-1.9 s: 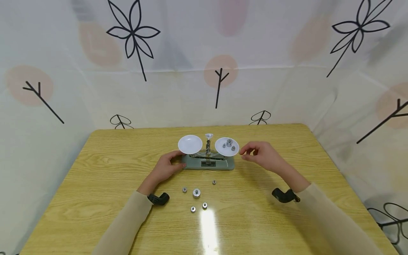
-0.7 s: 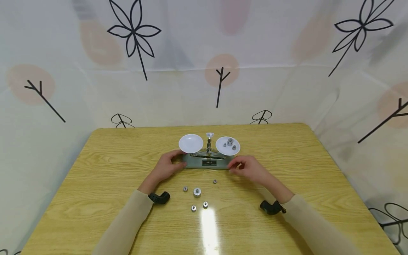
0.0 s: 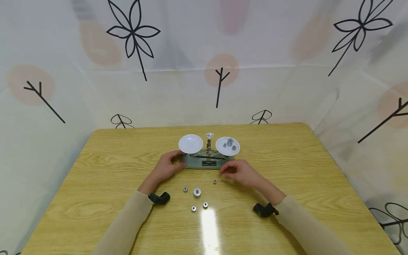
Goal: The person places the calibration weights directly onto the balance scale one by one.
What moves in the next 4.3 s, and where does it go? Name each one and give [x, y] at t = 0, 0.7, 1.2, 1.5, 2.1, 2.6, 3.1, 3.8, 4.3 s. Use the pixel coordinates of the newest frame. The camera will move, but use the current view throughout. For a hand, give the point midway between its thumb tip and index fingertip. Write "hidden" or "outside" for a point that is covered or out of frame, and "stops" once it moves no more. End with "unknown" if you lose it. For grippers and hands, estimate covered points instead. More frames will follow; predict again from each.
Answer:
tiny silver calibration weight: [215, 181] [215, 181] [215, 184] [217, 186] [218, 185] [219, 184] [224, 179] [235, 170] [241, 165]
right hand: [227, 175] [222, 182] [220, 187] [220, 189] [222, 189] [223, 188] [228, 183] [240, 173] [246, 167]

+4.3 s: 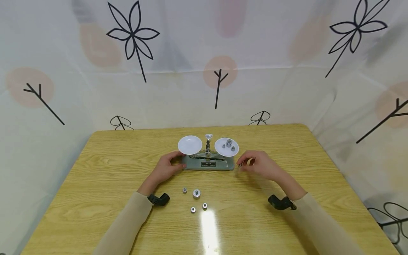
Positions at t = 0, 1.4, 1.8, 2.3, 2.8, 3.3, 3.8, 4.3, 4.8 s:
tiny silver calibration weight: [240, 166] [237, 151] [234, 150] stops
right hand: [245, 168] [243, 154] [239, 152] [238, 151] [240, 151] [248, 150] [248, 153] [243, 158] [239, 160]

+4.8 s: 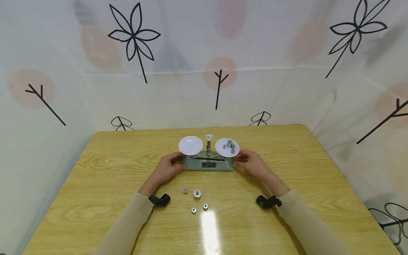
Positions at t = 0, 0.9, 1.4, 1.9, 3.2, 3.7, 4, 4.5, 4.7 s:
left hand: [192, 161] [192, 160] [193, 160] [188, 163] [192, 191] stops

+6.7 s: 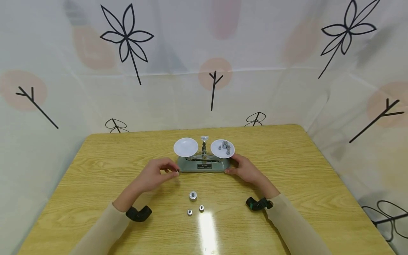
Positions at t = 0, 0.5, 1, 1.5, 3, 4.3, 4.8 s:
small silver calibration weight: [178, 171] [178, 164] [178, 154] [179, 146] [187, 143] stops
left hand: [184, 173] [184, 165] [184, 155] [185, 148] [194, 144] [191, 143] [185, 142]

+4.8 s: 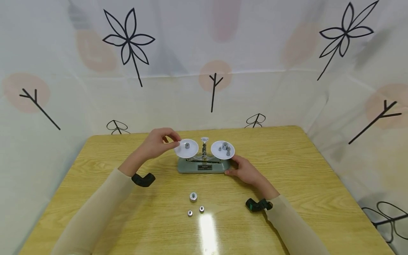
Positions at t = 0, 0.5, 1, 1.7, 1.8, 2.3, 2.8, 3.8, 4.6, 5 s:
left hand: [185, 143] [175, 147] [170, 155] [175, 170] [177, 173] [189, 191] [195, 206] [195, 215] [197, 219] [196, 219]

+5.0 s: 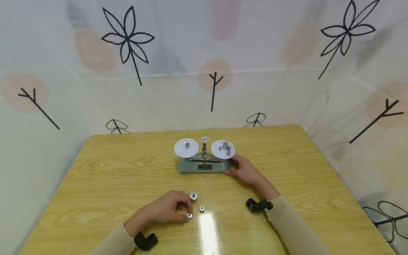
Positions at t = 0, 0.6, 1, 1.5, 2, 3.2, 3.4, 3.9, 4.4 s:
small silver calibration weight: [189, 215] [188, 215] [186, 211] [183, 205] [180, 197] [173, 175] [172, 171] [172, 162] [174, 155]
left hand: [196, 219] [195, 217] [193, 213] [189, 207] [187, 200] [179, 178] [179, 174] [179, 165] [180, 157]

